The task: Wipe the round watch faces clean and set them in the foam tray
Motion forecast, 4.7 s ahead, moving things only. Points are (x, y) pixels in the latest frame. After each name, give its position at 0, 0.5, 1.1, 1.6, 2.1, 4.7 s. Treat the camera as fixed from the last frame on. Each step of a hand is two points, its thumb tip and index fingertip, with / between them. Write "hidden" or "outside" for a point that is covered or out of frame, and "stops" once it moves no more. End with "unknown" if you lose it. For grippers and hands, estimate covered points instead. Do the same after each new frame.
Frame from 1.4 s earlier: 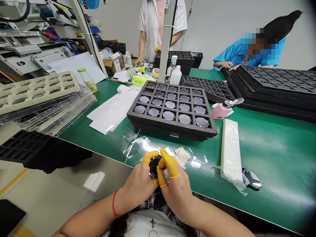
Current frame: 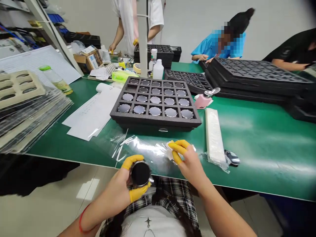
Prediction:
round watch face: (141, 174) (143, 172) (144, 172) (145, 174) (142, 170) (118, 165)
white wiping cloth: (171, 150) (144, 180) (143, 185) (159, 162) (150, 172) (201, 94)
left hand: (149, 183)/(142, 160) (150, 186)/(147, 161) (156, 192)/(152, 165) (154, 186)/(151, 162) (151, 180)/(147, 159) (133, 167)/(122, 150)
right hand: (172, 151)/(165, 147) (154, 181)/(142, 179) (152, 187)/(137, 192) (166, 162)/(153, 164) (159, 174)/(145, 173) (204, 91)/(201, 88)

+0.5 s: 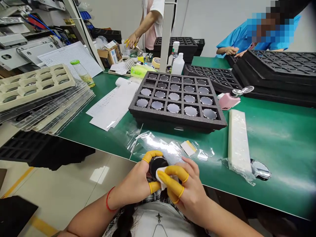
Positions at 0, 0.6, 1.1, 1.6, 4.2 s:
round watch face: (158, 168) (160, 168) (161, 170) (158, 165) (135, 157)
white wiping cloth: (161, 176) (159, 180) (176, 161) (167, 169) (229, 92)
left hand: (165, 183)/(162, 158) (171, 190)/(168, 162) (169, 184)/(167, 159) (167, 177)/(162, 156) (149, 161)/(138, 143)
right hand: (171, 178)/(159, 175) (168, 184)/(154, 186) (184, 162)/(170, 162) (175, 173)/(161, 169) (234, 89)/(230, 85)

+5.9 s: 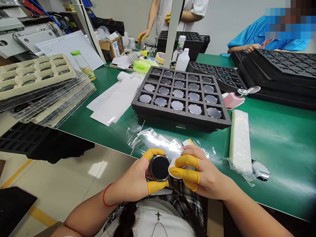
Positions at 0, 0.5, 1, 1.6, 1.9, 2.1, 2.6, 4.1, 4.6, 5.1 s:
round watch face: (159, 168) (158, 166) (157, 160) (156, 155) (154, 154) (148, 150) (149, 155) (157, 163) stops
white wiping cloth: (172, 168) (159, 164) (165, 162) (158, 173) (178, 154) (179, 139) stops
left hand: (169, 184)/(166, 157) (170, 184)/(169, 157) (164, 171)/(159, 149) (163, 167)/(154, 143) (163, 162)/(153, 143) (159, 159)/(147, 139) (157, 165)/(147, 142) (165, 172)/(162, 152) stops
right hand: (182, 169)/(171, 172) (168, 172)/(154, 171) (176, 166)/(164, 162) (170, 177)/(157, 175) (186, 157)/(178, 148) (171, 160)/(168, 144) (167, 163)/(162, 149) (166, 155)/(167, 160) (162, 157)/(167, 162) (164, 157)/(167, 163)

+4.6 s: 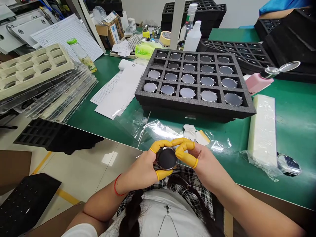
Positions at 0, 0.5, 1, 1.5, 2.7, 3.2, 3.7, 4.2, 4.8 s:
right hand: (173, 152)/(177, 158) (174, 153)/(178, 158) (174, 153)/(178, 158) (173, 152)/(178, 158) (173, 151)/(174, 155) (172, 151)/(175, 155) (172, 152)/(177, 157) (171, 152)/(176, 157) (167, 161)/(167, 147)

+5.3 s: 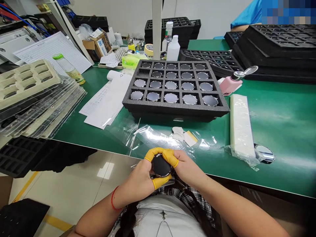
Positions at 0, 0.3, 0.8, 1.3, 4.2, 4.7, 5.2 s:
round watch face: (161, 165) (162, 161) (166, 162) (167, 160) (143, 72) stops
shiny black and silver object: (264, 154) (264, 154) (264, 154) (264, 154) (280, 152) (305, 158) outside
left hand: (170, 176)/(167, 153) (169, 171)/(160, 149) (170, 170)/(164, 149) (173, 169)/(165, 148) unknown
right hand: (160, 156)/(167, 167) (163, 163)/(158, 160) (166, 157)/(162, 160) (168, 159)/(165, 161) (277, 150)/(291, 151) (314, 139)/outside (220, 93)/(222, 89)

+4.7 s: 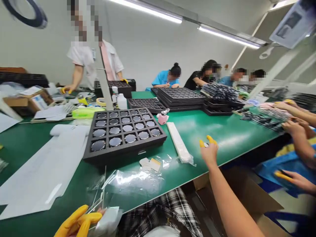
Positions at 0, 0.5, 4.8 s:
black foam tray: (126, 129) (126, 129) (152, 99)
shiny black and silver object: (203, 149) (210, 149) hidden
right hand: (201, 138)/(205, 135) (158, 129)/(159, 125) (168, 91)/(166, 92)

